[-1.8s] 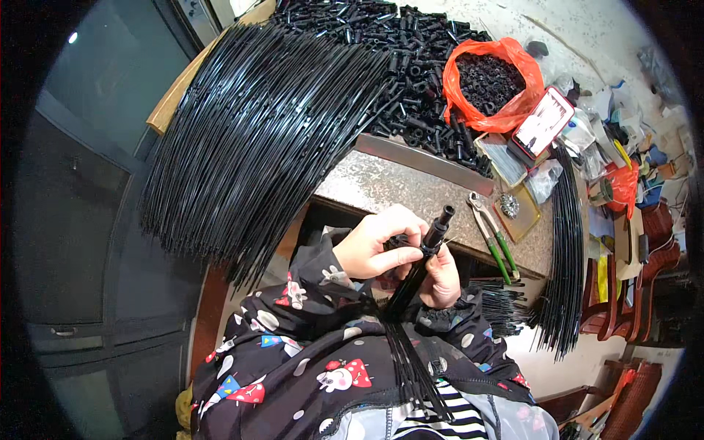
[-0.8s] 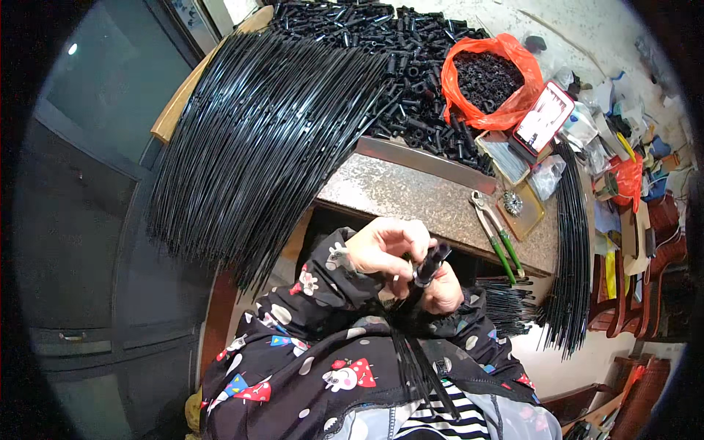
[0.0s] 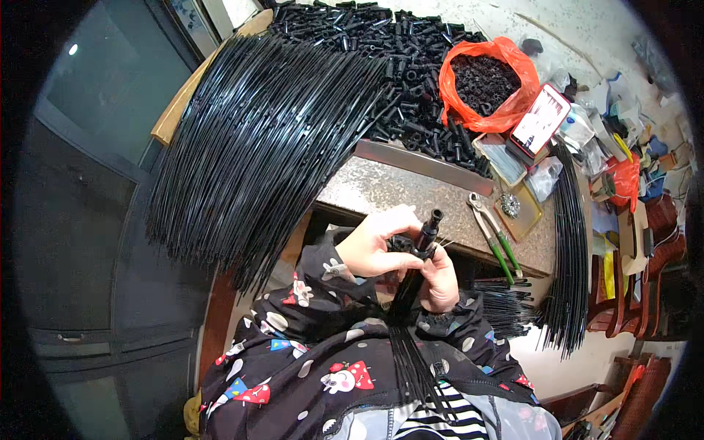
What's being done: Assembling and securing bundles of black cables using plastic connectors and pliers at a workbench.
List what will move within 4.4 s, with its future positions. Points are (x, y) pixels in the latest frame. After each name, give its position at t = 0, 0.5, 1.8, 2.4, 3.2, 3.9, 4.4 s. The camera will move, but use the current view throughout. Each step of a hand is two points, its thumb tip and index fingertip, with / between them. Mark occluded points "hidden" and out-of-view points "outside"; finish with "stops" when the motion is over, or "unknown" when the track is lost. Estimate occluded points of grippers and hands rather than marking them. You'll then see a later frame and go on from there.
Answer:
bundle of black rods with plastic connector: (406, 295) (409, 299) (397, 241) (397, 238) (402, 216) (434, 215) (396, 189)
green-handled pliers: (492, 233) (492, 233) (492, 233) (492, 233) (492, 233) (468, 241) (475, 246)
left hand: (417, 265)/(425, 238) (400, 286)/(411, 274) (401, 249)/(410, 225) (415, 253)/(414, 223) (420, 234)/(427, 217) (454, 253)/(453, 198) (445, 264)/(411, 142)
right hand: (428, 259)/(417, 248) (410, 291)/(398, 284) (406, 255)/(409, 245) (402, 242)/(418, 226) (420, 237)/(428, 232) (469, 276)/(469, 261) (496, 302)/(503, 286)

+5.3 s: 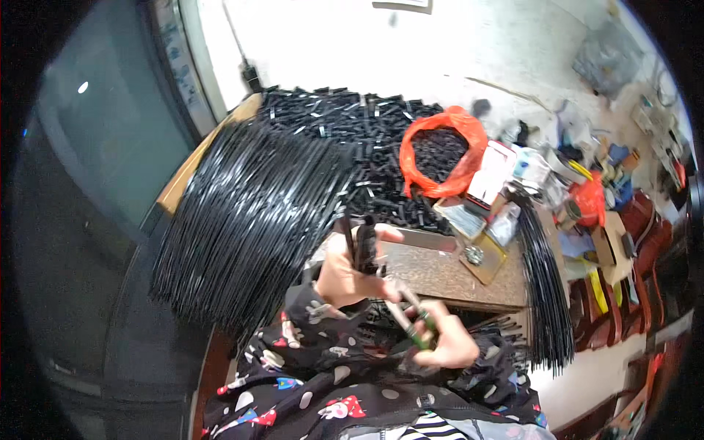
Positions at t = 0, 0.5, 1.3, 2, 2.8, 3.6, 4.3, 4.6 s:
bundle of black rods with plastic connector: (364, 251) (375, 246) (361, 256) (362, 254) (344, 246) (352, 245) (364, 252) (366, 255)
green-handled pliers: (411, 313) (425, 309) (403, 321) (416, 312) (424, 279) (401, 324) (416, 312) (407, 321)
left hand: (402, 295)/(396, 233) (411, 306)/(407, 231) (398, 286)/(387, 260) (400, 276)/(383, 245) (353, 269)/(364, 255) (379, 268)/(379, 245) (405, 297)/(387, 244) (404, 302)/(389, 258)
right hand: (423, 350)/(420, 329) (427, 343)/(424, 313) (401, 359)/(386, 347) (421, 336)/(419, 322) (470, 309)/(460, 291) (412, 370)/(396, 368) (421, 332)/(421, 298) (406, 352)/(393, 334)

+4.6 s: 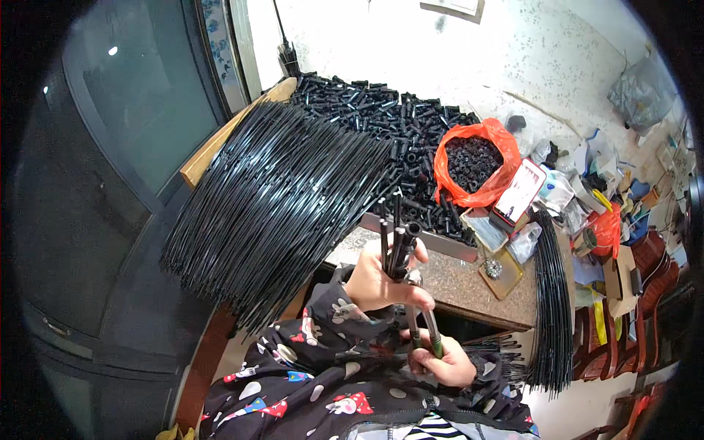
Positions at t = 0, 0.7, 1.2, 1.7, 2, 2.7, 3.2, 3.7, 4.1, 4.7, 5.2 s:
bundle of black rods with plastic connector: (398, 255) (397, 257) (391, 263) (403, 276) (420, 290) (441, 298) (423, 295) (415, 295) (434, 295) (373, 249) (402, 269)
green-handled pliers: (424, 324) (417, 321) (482, 265) (489, 259) (524, 247) (513, 271) (437, 345) (452, 310) (510, 283) (437, 323) (444, 326)
left hand: (430, 306)/(421, 260) (434, 280)/(422, 259) (425, 291)/(421, 252) (432, 301)/(426, 271) (444, 316)/(444, 287) (464, 327)/(461, 271) (438, 308)/(437, 261) (447, 319)/(441, 271) (456, 321)/(449, 270) (400, 305)/(404, 222) (438, 289)/(423, 275)
right hand: (419, 355)/(409, 337) (404, 347)/(403, 346) (494, 283)/(496, 269) (493, 279)/(497, 266) (502, 265)/(508, 261) (451, 303)/(465, 294) (435, 321)/(452, 302) (429, 320)/(446, 302) (448, 306)/(460, 297) (437, 357)/(428, 349) (450, 358)/(431, 336)

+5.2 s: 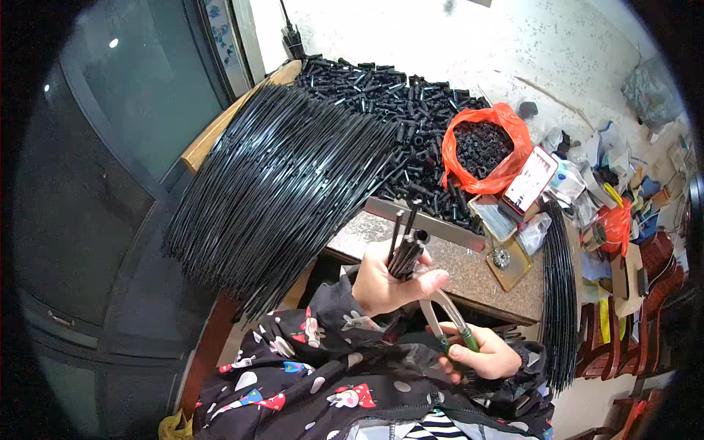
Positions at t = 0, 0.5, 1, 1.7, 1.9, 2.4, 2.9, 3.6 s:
bundle of black rods with plastic connector: (405, 257) (402, 248) (395, 254) (375, 272) (325, 247) (496, 316) (433, 313) (457, 275)
green-handled pliers: (447, 319) (447, 311) (444, 315) (463, 277) (469, 273) (475, 272) stops
left hand: (442, 280)/(426, 264) (452, 275)/(432, 255) (445, 295)/(425, 266) (410, 295)/(398, 283) (344, 265)/(342, 251) (368, 270)/(386, 276) (410, 306)/(401, 302) (462, 280)/(461, 265)
right hand: (451, 353)/(433, 328) (443, 342)/(439, 304) (439, 339)/(440, 302) (464, 295)/(481, 290) (467, 292)/(483, 286) (620, 335)/(619, 298) (468, 309)/(471, 294) (469, 279)/(465, 270)

